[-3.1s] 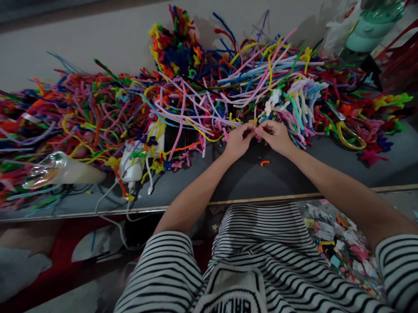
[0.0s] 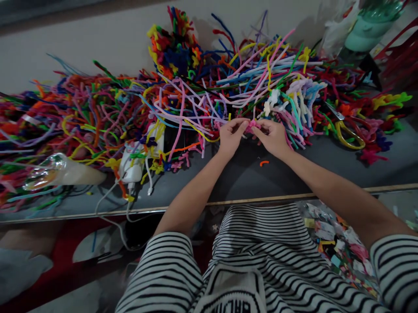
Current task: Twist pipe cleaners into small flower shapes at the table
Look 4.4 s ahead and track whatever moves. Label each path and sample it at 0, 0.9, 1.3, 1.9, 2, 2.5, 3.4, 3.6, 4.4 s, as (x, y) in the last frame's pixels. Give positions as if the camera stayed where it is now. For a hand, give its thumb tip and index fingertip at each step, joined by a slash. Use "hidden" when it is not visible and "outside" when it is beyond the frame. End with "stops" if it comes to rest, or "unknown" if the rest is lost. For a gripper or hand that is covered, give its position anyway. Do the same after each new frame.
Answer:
left hand: (248, 121)/(249, 121) (253, 125)/(253, 128) (250, 123)/(251, 125) (251, 131)/(251, 128) (251, 131)/(250, 130) (249, 134)/(249, 133) (250, 127)/(249, 129) (249, 129)/(249, 130) (255, 125)/(249, 132)

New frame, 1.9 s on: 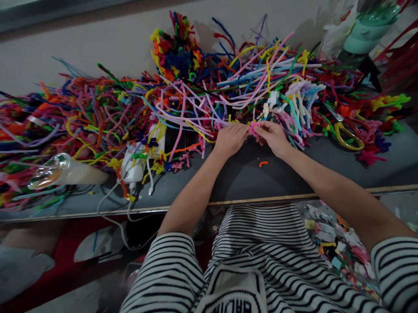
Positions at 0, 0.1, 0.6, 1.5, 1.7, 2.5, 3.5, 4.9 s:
right hand: (252, 126)/(253, 129) (252, 126)/(253, 130) (249, 130)/(252, 132) (248, 131)/(252, 130) (247, 131)/(250, 136) (248, 130)/(251, 135) (245, 133)/(250, 136) (248, 129)/(252, 132)

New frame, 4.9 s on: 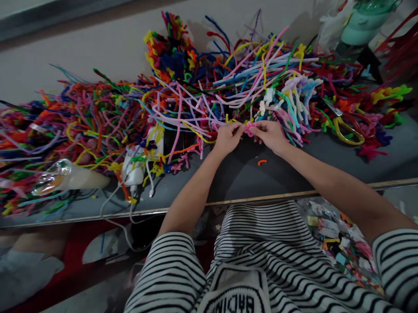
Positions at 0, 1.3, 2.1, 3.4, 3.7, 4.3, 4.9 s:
left hand: (244, 125)/(243, 132) (244, 131)/(247, 132) (246, 123)/(246, 129) (248, 132)/(246, 131) (245, 132)/(243, 133) (247, 131)/(245, 134) (252, 132)/(247, 137)

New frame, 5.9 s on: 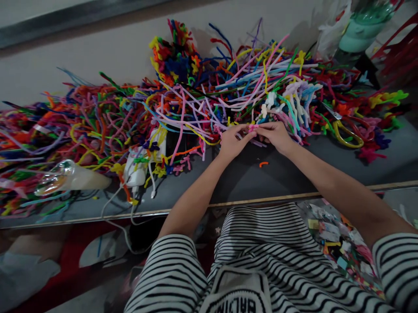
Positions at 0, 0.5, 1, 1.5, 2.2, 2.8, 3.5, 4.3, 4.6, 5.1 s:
left hand: (254, 130)/(251, 126) (252, 130)/(251, 124) (249, 135)/(250, 134) (247, 133)/(250, 135) (254, 134)/(252, 131) (255, 134)/(255, 132) (253, 130)/(254, 125) (253, 129)/(248, 134) (253, 129)/(251, 134) (255, 135)/(250, 137)

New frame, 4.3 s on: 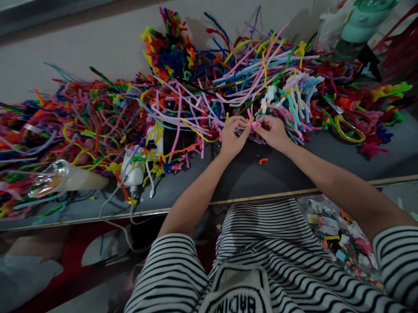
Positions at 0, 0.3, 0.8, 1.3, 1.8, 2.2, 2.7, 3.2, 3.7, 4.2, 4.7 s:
left hand: (252, 125)/(247, 130) (253, 125)/(250, 130) (255, 131)/(249, 133) (255, 130)/(253, 126) (254, 126)/(250, 125) (249, 122)/(252, 116) (250, 125)/(254, 118) (250, 125)/(253, 122) (252, 127)/(252, 127) (253, 127)/(250, 120) (254, 125)/(254, 124)
right hand: (249, 124)/(254, 128) (250, 123)/(257, 127) (248, 131)/(254, 133) (249, 122)/(257, 129) (249, 122)/(253, 128) (250, 123)/(245, 123) (250, 125)/(248, 128) (250, 125)/(248, 131) (252, 123)/(250, 132) (251, 122)/(245, 124) (252, 120)/(252, 121)

